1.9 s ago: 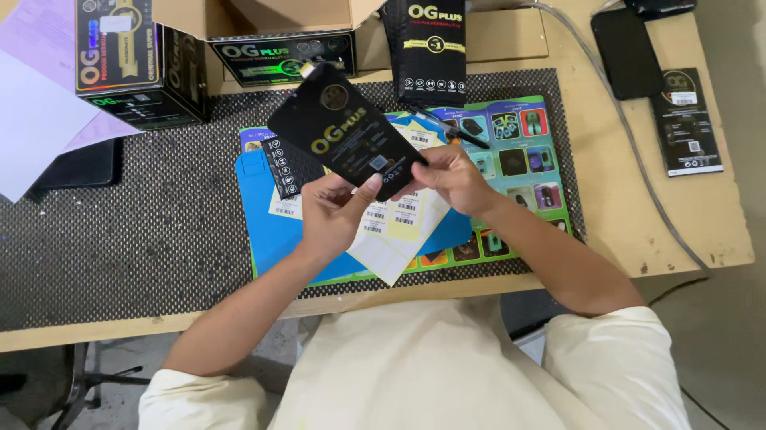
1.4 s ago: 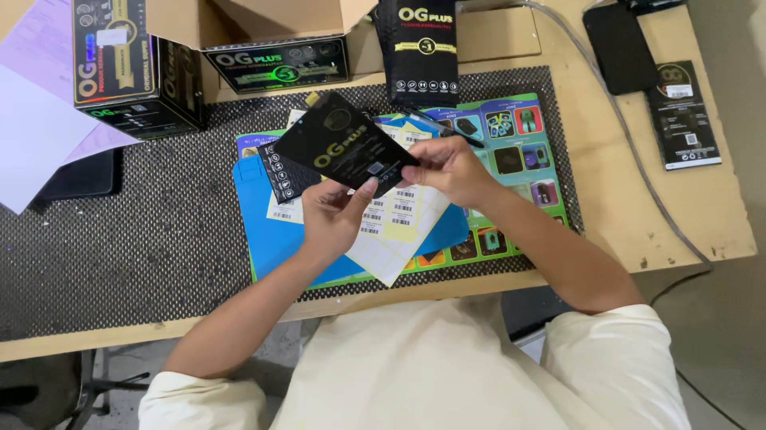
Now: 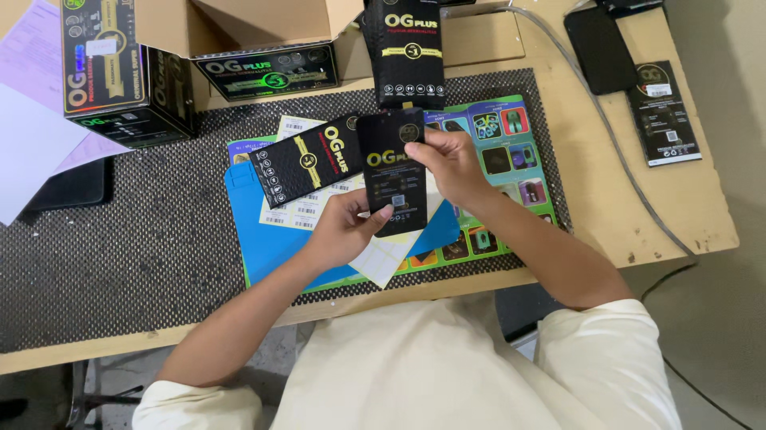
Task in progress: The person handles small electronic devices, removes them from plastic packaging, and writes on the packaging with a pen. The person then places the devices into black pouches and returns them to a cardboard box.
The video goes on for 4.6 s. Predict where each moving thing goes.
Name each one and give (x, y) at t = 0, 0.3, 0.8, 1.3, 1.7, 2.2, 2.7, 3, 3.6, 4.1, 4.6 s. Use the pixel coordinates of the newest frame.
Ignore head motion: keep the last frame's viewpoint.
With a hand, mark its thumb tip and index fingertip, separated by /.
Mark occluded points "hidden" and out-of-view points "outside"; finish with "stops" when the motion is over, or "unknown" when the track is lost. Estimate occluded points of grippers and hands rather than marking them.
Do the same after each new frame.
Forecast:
phone display panel with orange ribbon: (393, 171) (391, 166) (391, 137) (353, 137) (320, 122) (318, 125) (322, 125) (333, 131) (341, 135) (383, 160) (392, 168)
left hand: (386, 210)/(392, 210) (386, 195)/(394, 186) (369, 194)/(361, 143) (352, 176)/(360, 162) (353, 177)/(332, 140) (346, 175)/(325, 139) (345, 174)/(332, 142) (352, 178)/(345, 152) (354, 179)/(349, 156) (377, 202)/(382, 176) (385, 214)/(393, 186)
right hand: (407, 145)/(395, 139) (425, 129)/(420, 152) (405, 169)/(404, 146) (394, 167)/(390, 161) (386, 226)/(389, 216) (389, 227)/(386, 217) (390, 227)/(386, 217) (392, 227)/(388, 216) (410, 217)/(408, 209) (402, 164)/(391, 148) (393, 166)/(411, 158)

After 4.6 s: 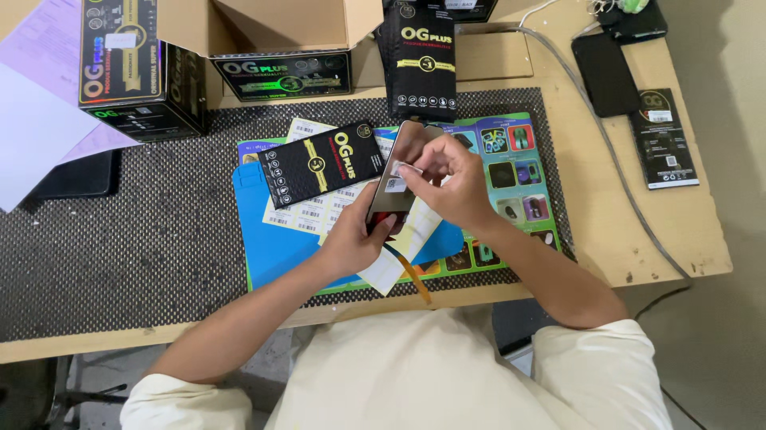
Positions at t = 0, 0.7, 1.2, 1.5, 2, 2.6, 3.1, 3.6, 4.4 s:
phone display panel with orange ribbon: (402, 173) (374, 203) (361, 185) (368, 181) (377, 183) (374, 181) stops
ballpoint pen: (436, 134) (436, 134) (436, 134) (440, 135) (458, 145) (436, 173) (429, 168) stops
small barcode sticker: (405, 171) (378, 195) (356, 180) (366, 177) stops
left hand: (392, 218)/(402, 191) (376, 192)/(376, 187) (330, 170)/(349, 159) (353, 166)/(372, 165) (375, 183)/(382, 174) (387, 193)/(383, 176) stops
right hand: (404, 171)/(423, 165) (391, 196)/(392, 177) (435, 165)/(440, 154) (463, 159)/(458, 146) (427, 171)/(437, 159) (388, 173)/(404, 176) (388, 161)/(405, 171) stops

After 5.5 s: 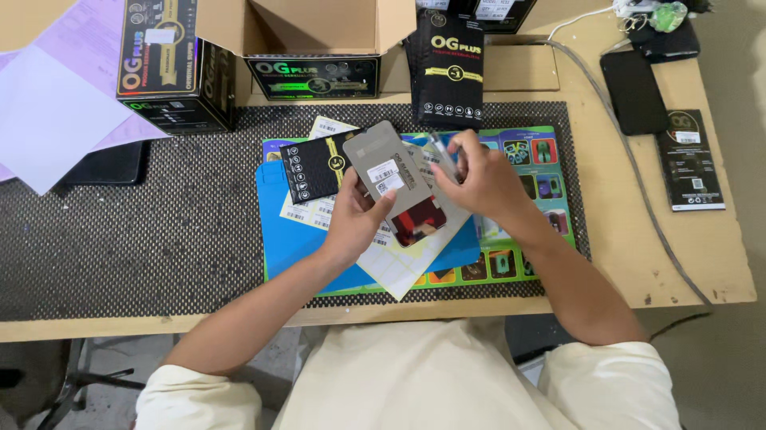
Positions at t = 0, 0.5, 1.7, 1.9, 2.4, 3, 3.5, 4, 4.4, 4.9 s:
phone display panel with orange ribbon: (394, 182) (427, 201) (442, 130) hidden hidden hidden hidden hidden hidden hidden
black OG Plus pouch: (328, 164) (328, 164) (372, 163) (370, 166) (356, 96) (336, 48) hidden hidden hidden hidden
black OG Plus pouch: (452, 70) (452, 70) (452, 70) (452, 70) (452, 70) (473, 68) (381, 128) (382, 151) (384, 170) (372, 165)
ballpoint pen: (446, 159) hidden (481, 183) stops
small barcode sticker: (384, 173) (425, 194) hidden hidden hidden hidden hidden hidden hidden hidden
left hand: (392, 192)/(380, 163) (413, 215)/(412, 165) (402, 189)/(368, 123) (398, 191)/(374, 126) (330, 109)/(327, 94) (299, 63)/(327, 16) (354, 159)/(341, 90) (409, 175)/(379, 102) (415, 190)/(425, 146) (389, 193)/(384, 136)
right hand: (437, 173)/(454, 155) (445, 157)/(437, 136) (476, 130)/(480, 111) (417, 180)/(420, 150) (481, 120)/(487, 87) (498, 108)/(498, 90) (434, 182)/(414, 170) (452, 184)/(444, 143) (433, 170)/(434, 173) (574, 91)/(549, 122)

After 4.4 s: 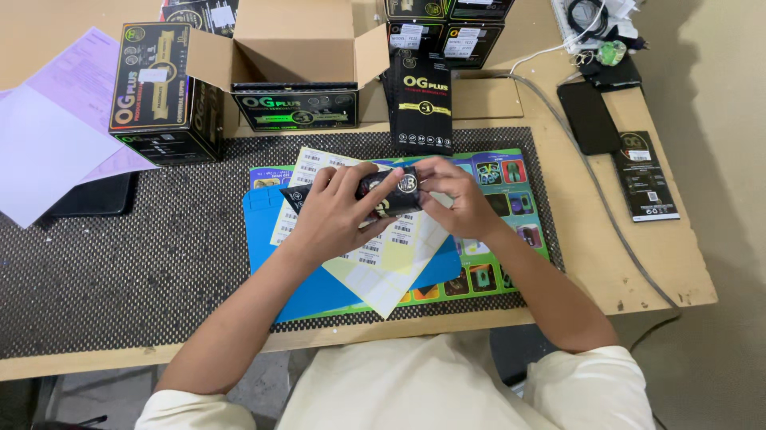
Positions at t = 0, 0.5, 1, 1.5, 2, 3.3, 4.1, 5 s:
black OG Plus pouch: (365, 195) (353, 190) (330, 196) stops
phone display panel with orange ribbon: hidden (469, 156) (414, 205) (386, 153) (407, 147) (420, 134) (407, 144) (410, 143)
left hand: (396, 212)/(403, 171) (372, 217)/(365, 164) (380, 222)/(386, 223) (382, 195)/(386, 174) (384, 210)/(395, 176) (394, 216)/(408, 232) (411, 225)/(410, 211) (393, 214)/(407, 233)
right hand: (412, 194)/(413, 196) (533, 120)/(514, 148) (458, 162)/(450, 183) (412, 205)/(400, 193) (419, 208)/(414, 195) (432, 197)/(420, 181) (422, 202)/(406, 184) (429, 196)/(415, 177)

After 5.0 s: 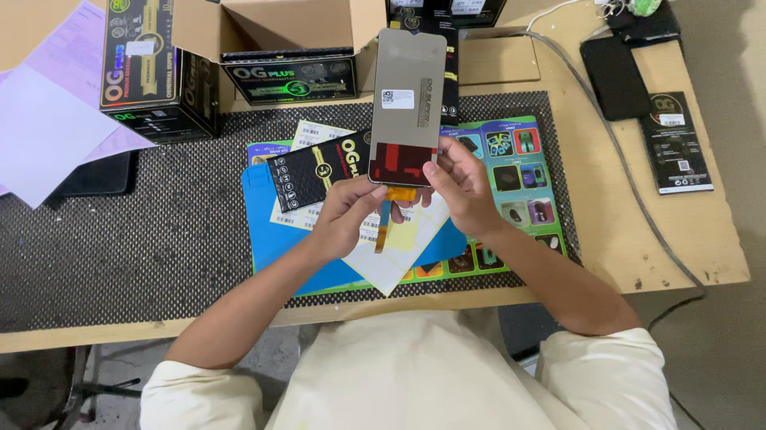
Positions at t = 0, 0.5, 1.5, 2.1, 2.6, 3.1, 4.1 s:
phone display panel with orange ribbon: (407, 109) (410, 104) (399, 120) (383, 111) (393, 118) (390, 136) (393, 122)
left hand: (388, 187)/(404, 206) (383, 182)/(403, 194) (390, 189)/(384, 209) (390, 211)/(384, 179) (397, 217)/(384, 197) (391, 213)/(376, 216) (395, 218)/(371, 216)
right hand: (428, 166)/(416, 147) (426, 163)/(414, 144) (428, 165)/(407, 146) (409, 161)/(398, 149) (414, 173)/(403, 165) (413, 179)/(402, 174) (414, 173)/(404, 162)

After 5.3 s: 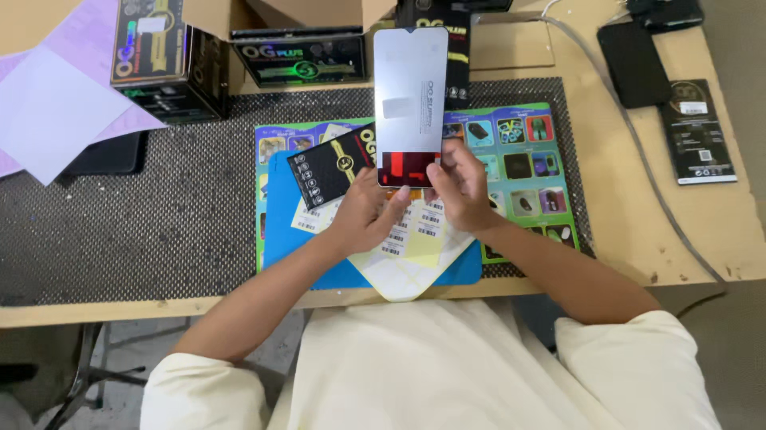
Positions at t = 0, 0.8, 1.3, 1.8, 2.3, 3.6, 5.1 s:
phone display panel with orange ribbon: (409, 107) (426, 93) (419, 105) (413, 96) (432, 78) (440, 88) (401, 135)
left hand: (407, 196)/(406, 206) (418, 200)/(432, 196) (405, 191)/(428, 216) (415, 193)/(423, 190) (408, 182)/(417, 182) (423, 222)/(424, 205) (406, 199)/(401, 182)
right hand: (430, 169)/(424, 158) (444, 171)/(437, 156) (446, 166)/(436, 154) (435, 162)/(427, 150) (436, 153)/(433, 147) (455, 127)/(457, 135) (423, 170)/(403, 167)

